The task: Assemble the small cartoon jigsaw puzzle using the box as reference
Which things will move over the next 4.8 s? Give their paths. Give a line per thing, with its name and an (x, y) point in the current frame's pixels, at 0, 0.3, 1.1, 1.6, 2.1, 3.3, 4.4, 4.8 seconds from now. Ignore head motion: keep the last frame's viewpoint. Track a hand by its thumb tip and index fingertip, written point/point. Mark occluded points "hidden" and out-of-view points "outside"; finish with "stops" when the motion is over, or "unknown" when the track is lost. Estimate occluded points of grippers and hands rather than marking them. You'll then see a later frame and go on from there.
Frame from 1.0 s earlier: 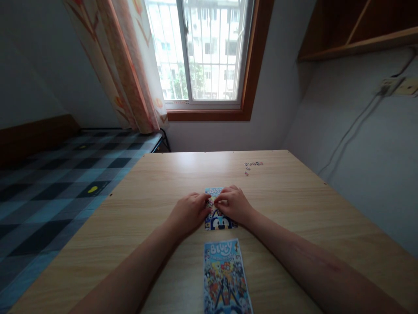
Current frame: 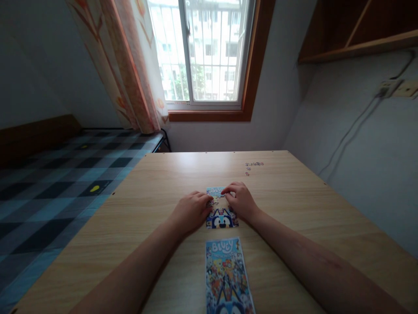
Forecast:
left hand: (211, 208)/(214, 204) (212, 207)/(214, 206) (196, 189)/(199, 188) (195, 189)/(198, 188) (195, 190)/(199, 188) (196, 191)/(200, 188) stops
right hand: (226, 194)/(220, 195) (226, 194)/(220, 196) (261, 178)/(263, 168) (255, 173)/(260, 167) (255, 168)/(262, 161) (260, 171)/(262, 164) (251, 178)/(247, 173) (247, 180)/(248, 180)

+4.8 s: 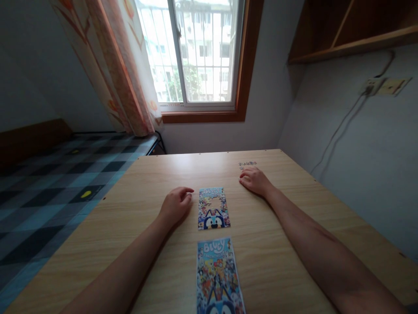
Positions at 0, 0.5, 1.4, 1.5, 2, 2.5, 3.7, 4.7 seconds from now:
small cartoon jigsaw piece: (240, 178) (240, 181) (223, 198) (222, 199) (213, 208) (210, 203) (211, 200) (211, 200)
left hand: (190, 195)/(194, 193) (191, 197)/(195, 195) (202, 203)/(207, 203) (205, 204)/(208, 204) (213, 213)/(214, 209) (207, 206)/(208, 204) (206, 208)/(212, 202) (208, 208)/(213, 203)
right hand: (240, 180)/(241, 180) (241, 182)/(241, 183) (224, 202)/(223, 197) (222, 204)/(222, 199) (215, 213)/(215, 207) (212, 207)/(213, 204) (216, 199)/(213, 200) (216, 200)/(213, 202)

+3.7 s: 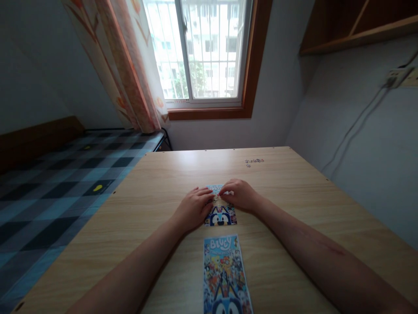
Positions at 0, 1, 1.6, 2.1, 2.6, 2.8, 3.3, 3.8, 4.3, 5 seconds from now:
left hand: (212, 204)/(218, 198) (214, 204)/(219, 199) (214, 205)/(219, 201) (214, 205)/(218, 199) (217, 207)/(220, 201) (217, 207)/(219, 201) (215, 206)/(218, 200) (197, 188)/(199, 184) stops
right hand: (222, 196)/(218, 197) (222, 196)/(219, 198) (231, 188)/(224, 192) (231, 185)/(225, 188) (235, 183)/(228, 186) (235, 184)/(228, 186) (234, 183)/(228, 186) (233, 182)/(227, 185) (262, 169)/(269, 156) (253, 171)/(259, 163)

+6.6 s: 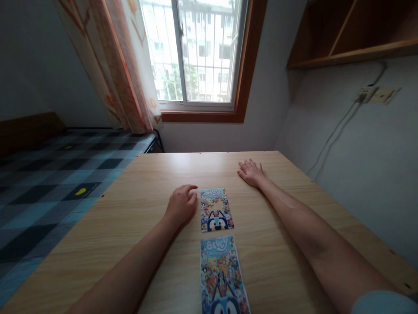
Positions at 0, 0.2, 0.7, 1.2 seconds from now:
right hand: (238, 171)/(239, 163) (246, 165)/(250, 157) (252, 167)/(257, 158) (252, 167)/(258, 160)

